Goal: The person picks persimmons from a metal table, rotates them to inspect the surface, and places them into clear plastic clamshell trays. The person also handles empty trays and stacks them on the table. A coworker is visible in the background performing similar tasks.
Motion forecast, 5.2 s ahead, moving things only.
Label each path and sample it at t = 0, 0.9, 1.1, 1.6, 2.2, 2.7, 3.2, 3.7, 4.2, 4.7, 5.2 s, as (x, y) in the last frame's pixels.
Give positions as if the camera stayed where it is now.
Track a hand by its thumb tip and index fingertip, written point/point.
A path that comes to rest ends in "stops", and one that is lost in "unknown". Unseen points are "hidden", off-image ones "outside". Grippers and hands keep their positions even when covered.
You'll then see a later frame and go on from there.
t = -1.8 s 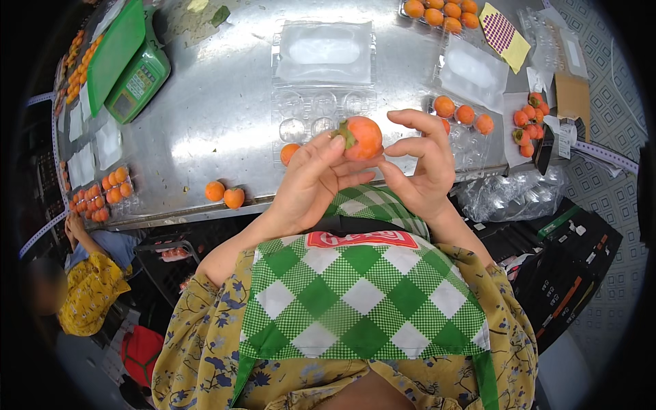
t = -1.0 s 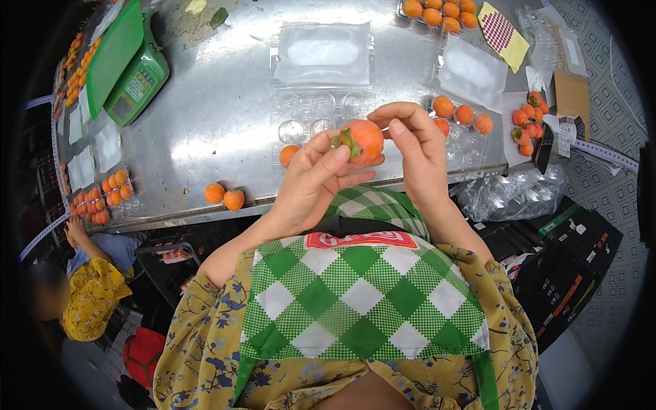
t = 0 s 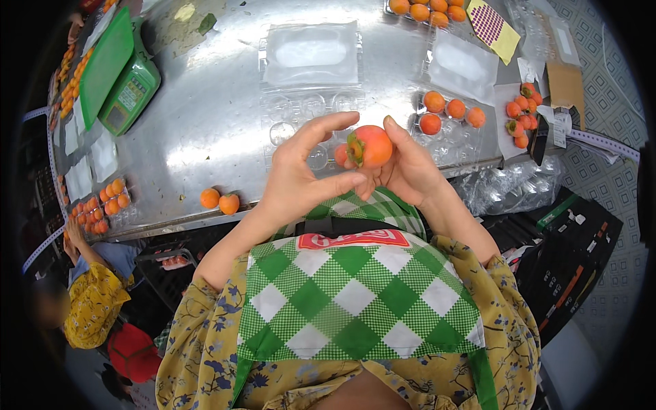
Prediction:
orange-red persimmon with green calyx: (370, 147) (357, 149) (359, 150) (361, 152) (353, 148) (358, 156) (393, 145) (372, 156) (367, 157) (364, 145) (356, 150)
left hand: (359, 179)/(351, 117) (354, 170)/(351, 127) (353, 168)/(353, 130) (353, 170)/(356, 131) (357, 171)/(342, 122) (338, 145)/(362, 154) (341, 149)/(358, 154) (365, 167)/(364, 134) (352, 154)/(363, 136) (359, 160)/(353, 126) (364, 176)/(354, 116)
right hand: (389, 116)/(349, 153) (370, 170)/(346, 132) (370, 167)/(346, 129) (363, 168)/(347, 135) (383, 157)/(369, 135) (355, 178)/(352, 126) (384, 167)/(383, 122) (367, 167)/(373, 131) (365, 171)/(366, 135) (373, 162)/(368, 123) (375, 140)/(370, 121)

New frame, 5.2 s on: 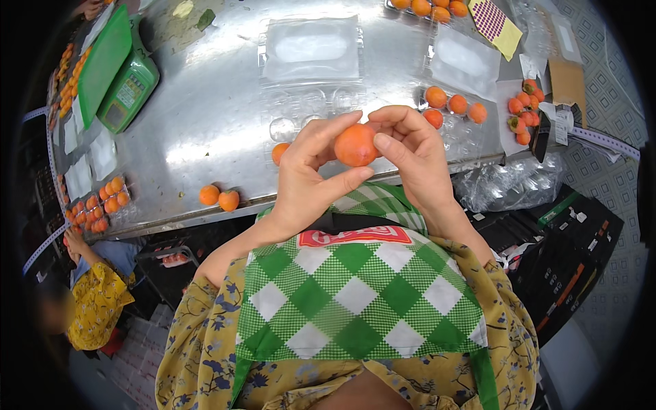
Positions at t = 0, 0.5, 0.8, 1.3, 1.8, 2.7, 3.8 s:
orange-red persimmon with green calyx: (357, 146) (358, 134) (361, 140) (360, 145) (360, 143) (433, 114) (531, 130)
left hand: (365, 172)/(355, 112) (357, 162)/(344, 108) (358, 167)/(345, 116) (358, 169)/(348, 126) (354, 164)/(349, 122) (346, 168)/(340, 122) (286, 171)/(280, 141)
right hand: (376, 136)/(371, 116) (370, 151)/(366, 111) (380, 152)/(363, 111) (371, 159)/(360, 113) (364, 157)/(360, 115) (428, 124)/(434, 98) (537, 122)/(544, 123)

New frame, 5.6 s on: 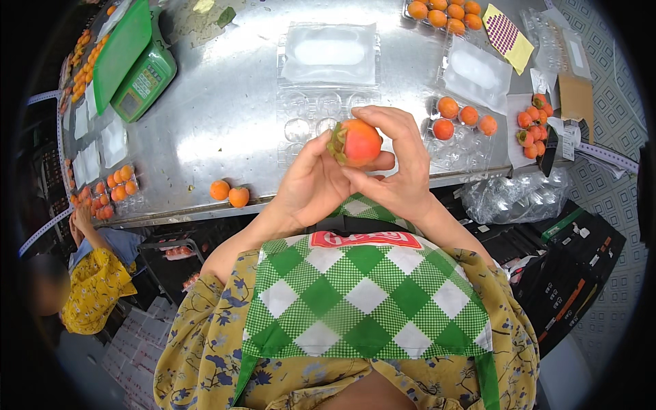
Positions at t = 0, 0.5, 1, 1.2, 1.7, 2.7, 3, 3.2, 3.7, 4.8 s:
orange persimmon: (357, 142) (372, 148) (367, 154) (357, 148) (364, 157) (466, 137) stops
left hand: (322, 129)/(368, 128) (366, 186)/(365, 121) (362, 179)/(359, 126) (340, 150)/(358, 134) (334, 132)/(369, 149) (323, 148)/(335, 145) (319, 148)/(330, 144) (313, 143)/(323, 139) (312, 144)/(321, 140) (363, 178)/(358, 131)
right hand: (351, 161)/(365, 116) (367, 169)/(369, 128) (379, 149)/(360, 150) (380, 161)/(380, 128) (367, 177)/(367, 128) (464, 147)/(473, 128) (464, 147)/(471, 127) (443, 144)/(455, 125) (360, 170)/(363, 143) (382, 160)/(377, 141)

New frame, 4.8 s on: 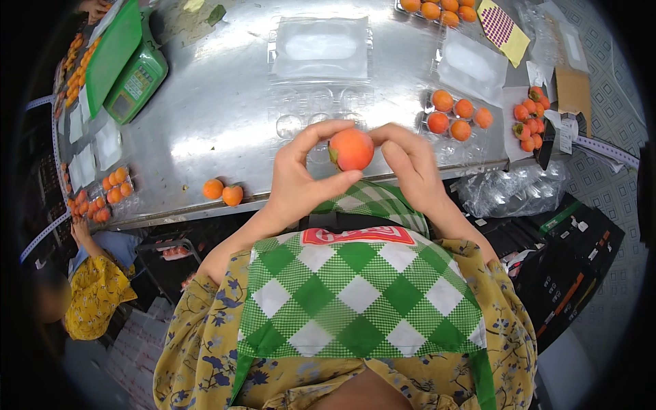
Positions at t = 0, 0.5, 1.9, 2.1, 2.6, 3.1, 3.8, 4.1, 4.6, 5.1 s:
red persimmon: (352, 150) (351, 153) (364, 140) (379, 147) (492, 142) (480, 138) stops
clear clamshell tray with white-lined lid: (320, 83) (320, 83) (320, 83) (320, 83) (320, 83) (320, 83) (320, 83) (320, 83) (320, 87) outside
left hand: (355, 174)/(349, 126) (326, 126)/(367, 137) (341, 123)/(364, 132) (349, 124)/(378, 142) (308, 133)/(333, 141) (297, 135)/(316, 135) (278, 132)/(262, 110) (278, 131)/(263, 106) (276, 138)/(261, 110) (278, 117)/(262, 86)
right hand: (373, 155)/(368, 136) (356, 172)/(351, 126) (379, 160)/(391, 135) (374, 166)/(390, 122) (484, 145)/(491, 135) (474, 145)/(487, 133) (481, 139)/(493, 126) (390, 120)/(401, 93) (364, 104)/(377, 70) (522, 42)/(533, 16)

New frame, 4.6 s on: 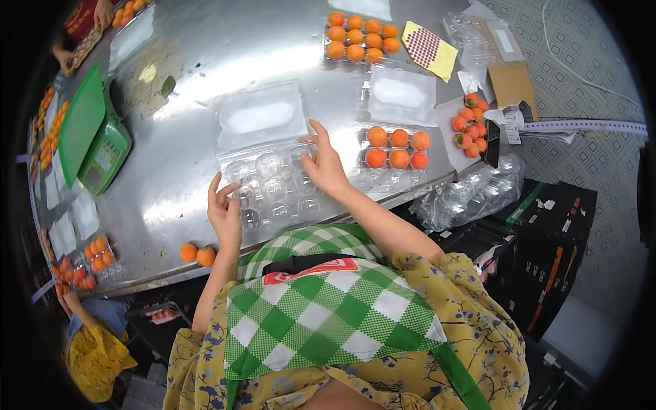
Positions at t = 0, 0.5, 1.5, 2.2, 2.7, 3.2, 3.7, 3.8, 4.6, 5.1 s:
clear clamshell tray with white-lined lid: (266, 147) (389, 31) (424, 25) stops
large clear clamshell tray with white pad: (487, 42) (487, 42) (487, 42) (493, 44) (495, 22) outside outside outside outside (500, 39)
white liner sheet: hidden hidden hidden hidden hidden (473, 47) (461, 63) (465, 64) (518, 54) (546, 53)
brown cardboard piece with round sticker: (510, 83) (510, 83) (510, 83) (510, 83) (510, 83) (510, 83) (510, 83) (510, 83) (530, 46) (526, 50)
left hand: (236, 199)/(219, 175) (233, 183)/(215, 157) (259, 188)/(240, 170) (284, 169)/(268, 148) (486, 32)/(467, 23) outside outside outside outside (469, 34)/(461, 26)
right hand: (308, 156)/(314, 123) (443, 61)/(452, 32) (450, 39)/(450, 21) (478, 55)/(479, 47) (493, 43)/(496, 37) (467, 63)/(480, 51) (470, 64)/(476, 53) (480, 62)/(485, 54) (524, 78)/(530, 67) (546, 78)/(554, 66)

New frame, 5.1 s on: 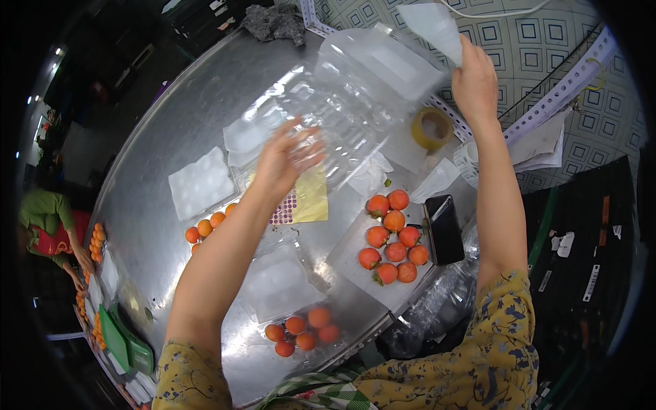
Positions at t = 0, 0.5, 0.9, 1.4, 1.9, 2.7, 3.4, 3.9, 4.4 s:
large clear clamshell tray with white pad: (351, 87) (339, 110) (338, 100) (318, 113) (318, 113) hidden hidden hidden hidden
white liner sheet: (434, 28) (364, 110) (367, 82) (359, 108) (350, 126) (422, 83) hidden hidden hidden
brown cardboard piece with round sticker: (402, 56) (395, 78) (381, 60) (376, 73) (361, 83) (304, 169) stops
left hand: (300, 136)/(299, 121) (324, 132)/(320, 135) (321, 113)/(320, 116) (345, 152)/(328, 150) (352, 163)/(333, 153) (236, 393)/(230, 382) outside outside outside
right hand: (464, 69)/(459, 37) (399, 117)/(384, 94) (403, 94)/(386, 70) (389, 116)/(373, 94) (386, 133)/(367, 109) (426, 82)/(444, 64) (236, 328)/(217, 309) (205, 366)/(182, 353) (203, 373)/(180, 361)

